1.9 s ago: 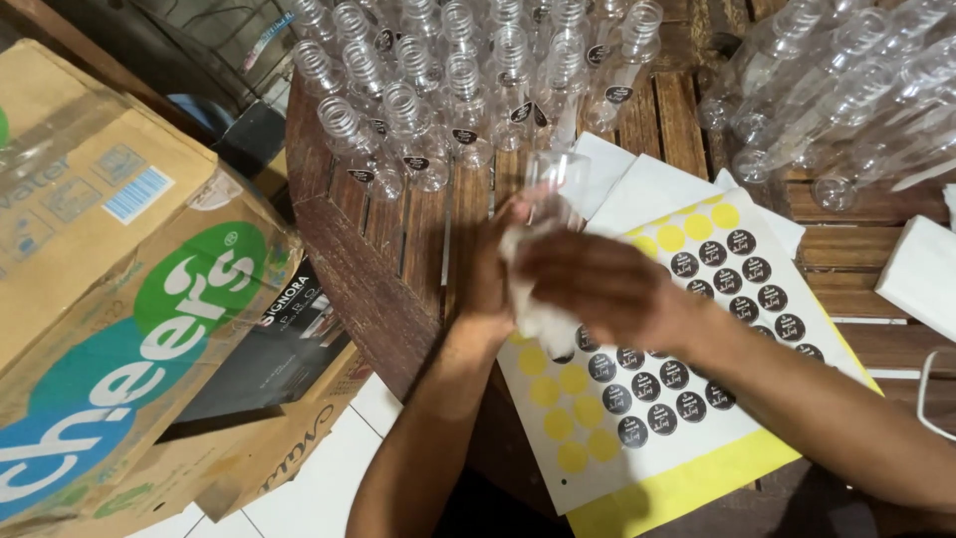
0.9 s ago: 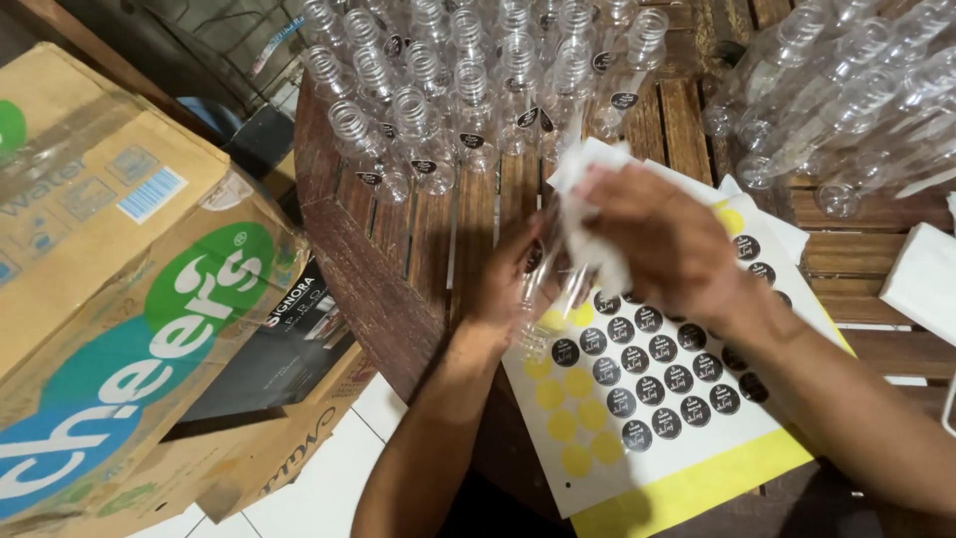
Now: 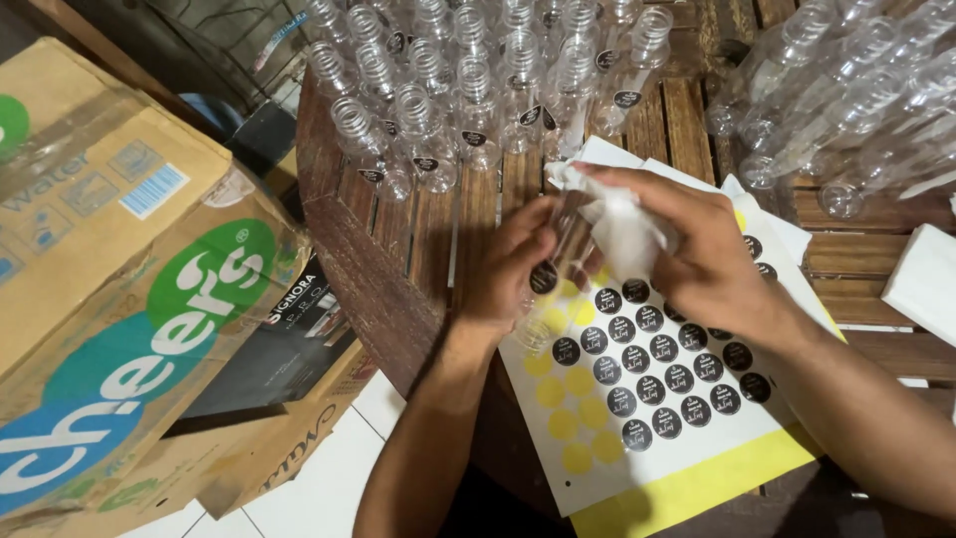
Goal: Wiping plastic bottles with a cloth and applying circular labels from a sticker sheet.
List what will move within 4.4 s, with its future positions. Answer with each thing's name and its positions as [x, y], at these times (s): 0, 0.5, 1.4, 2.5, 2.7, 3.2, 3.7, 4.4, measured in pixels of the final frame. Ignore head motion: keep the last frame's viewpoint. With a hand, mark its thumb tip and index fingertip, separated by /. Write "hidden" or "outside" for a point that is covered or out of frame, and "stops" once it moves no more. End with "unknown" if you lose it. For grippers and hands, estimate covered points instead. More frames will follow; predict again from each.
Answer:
crumpled white wiping tissue: [621, 227] [612, 251] [608, 248] [613, 265] [631, 271] [707, 255] [619, 268] [616, 262]
left hand: [549, 238]/[594, 211] [563, 263]/[564, 203] [571, 257]/[574, 207] [569, 257]/[575, 201] [558, 257]/[575, 205] [548, 254]/[567, 197] [576, 251]/[583, 221] [559, 252]/[565, 199]
right hand: [646, 251]/[606, 177] [654, 257]/[609, 236] [628, 255]/[607, 222] [599, 269]/[595, 219] [617, 318]/[602, 232] [673, 308]/[658, 198] [608, 273]/[597, 211] [641, 247]/[598, 218]

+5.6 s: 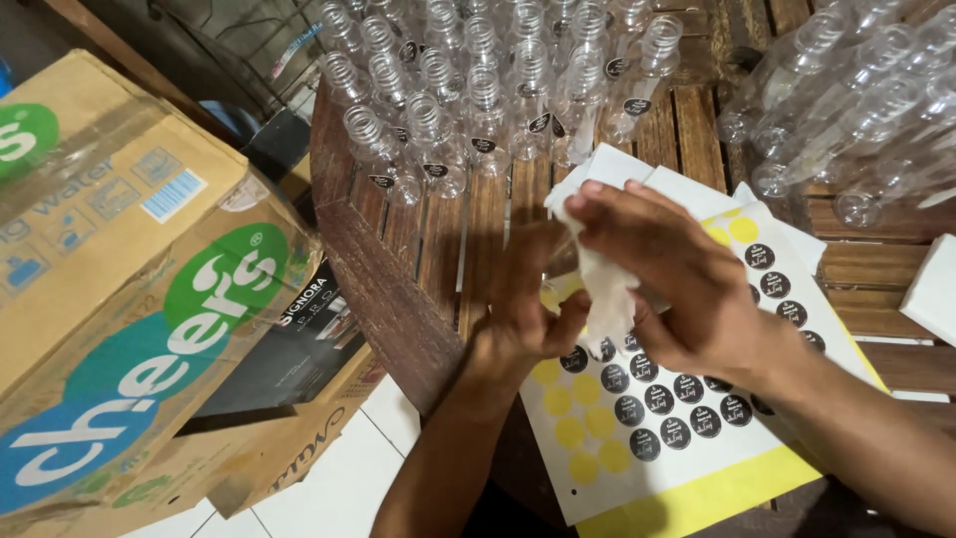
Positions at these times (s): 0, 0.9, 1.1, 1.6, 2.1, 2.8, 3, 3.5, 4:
clear plastic bottle with round black label: [571, 269] [540, 238] [543, 237] [550, 244] [547, 243] [546, 248] [567, 271] [573, 271] [578, 275]
crumpled white wiping tissue: [605, 287] [536, 266] [537, 264] [543, 285] [544, 287] [540, 314] [608, 270] [622, 250] [645, 232]
left hand: [577, 279]/[565, 230] [512, 217]/[548, 195] [511, 208]/[545, 183] [525, 210]/[554, 203] [519, 209]/[552, 191] [519, 214]/[559, 193] [547, 220]/[580, 208] [554, 224]/[598, 226] [547, 228]/[602, 225]
right hand: [632, 275]/[590, 229] [566, 318]/[543, 299] [569, 307]/[543, 305] [568, 311]/[543, 320] [568, 302]/[545, 320] [550, 316]/[535, 316] [598, 249]/[580, 242] [629, 228]/[605, 235] [661, 202]/[643, 200]

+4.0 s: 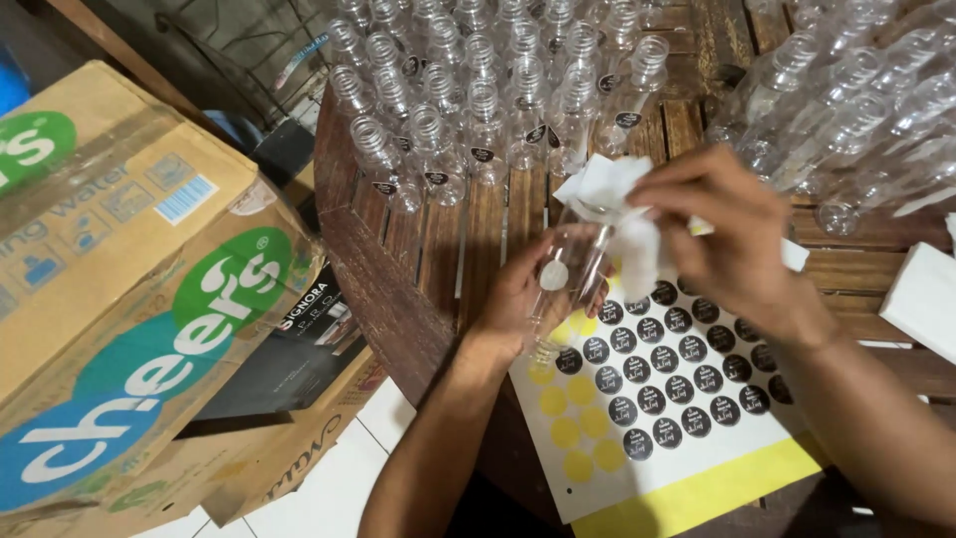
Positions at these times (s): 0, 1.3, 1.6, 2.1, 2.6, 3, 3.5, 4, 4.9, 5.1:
clear plastic bottle with round black label: [571, 278] [527, 231] [567, 246] [597, 261] [587, 254] [582, 256] [570, 252] [588, 258] [581, 246] [579, 244]
crumpled white wiping tissue: [633, 236] [610, 226] [642, 213] [655, 224] [685, 216] [649, 234] [646, 215] [663, 229] [652, 213] [662, 232]
left hand: [541, 234]/[593, 231] [502, 238]/[453, 194] [560, 289]/[506, 223] [516, 272]/[575, 278] [546, 294]/[562, 269] [536, 300]/[547, 267] [516, 289]/[540, 267] [566, 321]/[544, 256] [543, 292]/[502, 227] [520, 288]/[506, 236]
right hand: [648, 208]/[631, 207] [616, 224]/[578, 213] [664, 188]/[634, 219] [685, 193]/[658, 189] [728, 177]/[750, 183] [702, 212]/[658, 197] [667, 210]/[647, 170] [691, 193]/[654, 207] [711, 179]/[668, 192] [722, 195]/[682, 201]

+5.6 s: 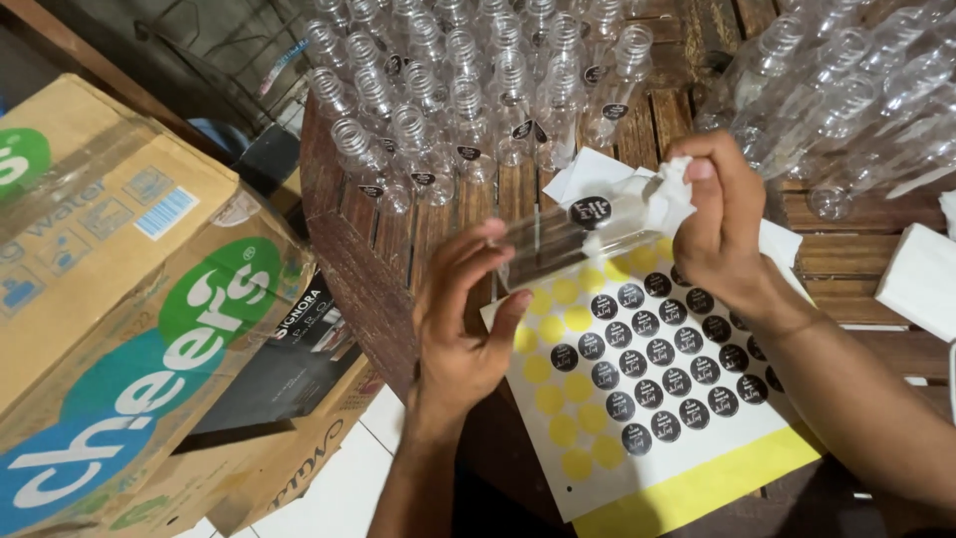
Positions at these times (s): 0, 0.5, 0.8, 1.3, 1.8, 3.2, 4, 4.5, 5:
clear plastic bottle with round black label: [575, 236] [568, 242] [569, 236] [578, 244] [571, 241] [573, 241] [570, 241] [579, 242] [573, 257]
crumpled white wiping tissue: [662, 199] [651, 229] [655, 202] [668, 208] [674, 200] [655, 206] [690, 161] [689, 183] [658, 242]
left hand: [527, 295]/[496, 240] [514, 292]/[475, 229] [523, 301]/[489, 233] [523, 299]/[510, 261] [527, 299]/[492, 246] [537, 307]/[489, 221] [520, 296]/[483, 243] [532, 301]/[501, 259] [533, 310]/[508, 267]
right hand: [703, 170]/[659, 181] [706, 198]/[668, 196] [710, 167]/[663, 174] [713, 168]/[663, 180] [722, 165]/[674, 173] [703, 162]/[662, 172] [696, 128]/[649, 149] [710, 163]/[657, 143] [688, 208]/[646, 186]

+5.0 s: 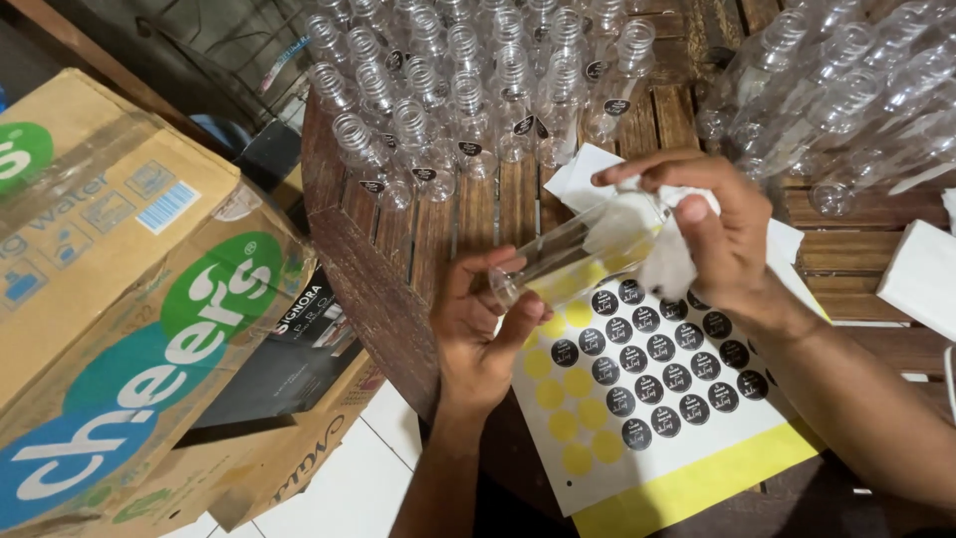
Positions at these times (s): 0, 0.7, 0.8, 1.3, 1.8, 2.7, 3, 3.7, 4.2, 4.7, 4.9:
clear plastic bottle with round black label: [575, 251] [588, 245] [586, 247] [586, 242] [565, 267] [558, 261] [568, 232] [531, 232] [539, 234] [528, 242] [527, 248]
crumpled white wiping tissue: [660, 236] [652, 189] [654, 192] [644, 191] [630, 247] [626, 243] [658, 177] [680, 160] [630, 183] [602, 214] [591, 213]
left hand: [535, 304]/[510, 261] [568, 296]/[533, 254] [558, 293]/[519, 249] [554, 285]/[526, 250] [483, 250]/[514, 258] [481, 265]/[498, 252] [538, 293]/[505, 253] [470, 287]/[455, 250] [490, 283]/[473, 251] [467, 277]/[462, 247] [460, 274]/[462, 249]
right hand: [691, 201]/[648, 180] [682, 156]/[654, 172] [687, 160]/[654, 174] [677, 153]/[645, 164] [676, 218]/[645, 211] [661, 229]/[642, 233] [669, 134]/[633, 179] [711, 118]/[633, 107] [667, 179]/[612, 118] [646, 201]/[595, 171] [622, 216]/[591, 187]

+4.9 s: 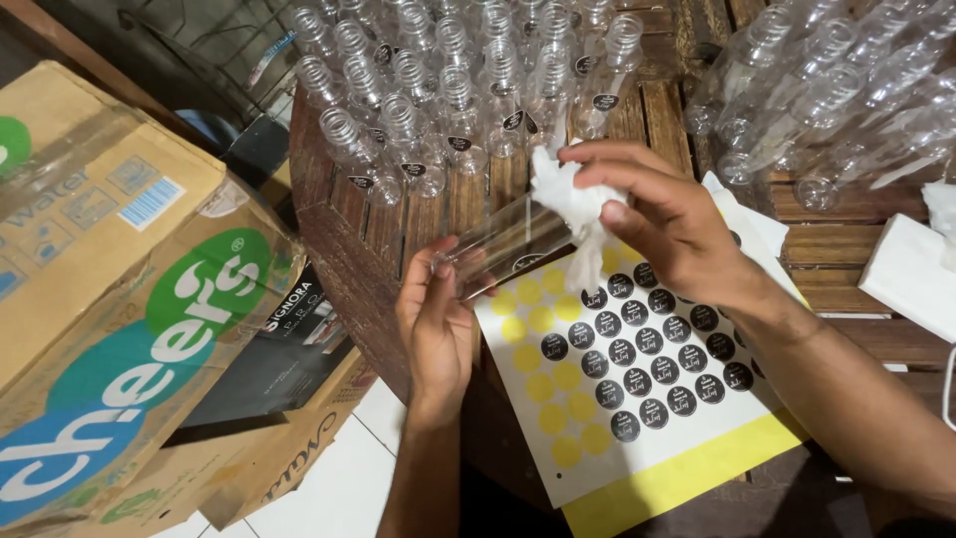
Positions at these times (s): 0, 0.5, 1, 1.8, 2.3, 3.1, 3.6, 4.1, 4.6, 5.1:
clear plastic bottle with round black label: [515, 242] [537, 241] [546, 237] [548, 242] [545, 246] [560, 243] [548, 256] [537, 228] [540, 255] [561, 251]
crumpled white wiping tissue: [578, 206] [624, 213] [678, 175] [630, 206] [619, 214] [634, 200] [614, 231] [676, 145] [620, 223] [634, 203]
left hand: [449, 269]/[451, 244] [471, 275]/[479, 251] [472, 272]/[483, 250] [486, 277]/[498, 255] [482, 277]/[505, 260] [527, 296]/[503, 256] [472, 269]/[495, 251] [496, 291]/[465, 247] [477, 282]/[488, 263] [540, 311]/[518, 260]
right hand: [609, 209]/[578, 180] [609, 213]/[617, 213] [645, 163]/[666, 143] [624, 208]/[645, 189] [624, 199]/[608, 176] [650, 160]/[613, 182] [653, 197]/[618, 206] [678, 126]/[640, 137] [622, 216]/[590, 189] [648, 164]/[614, 195]

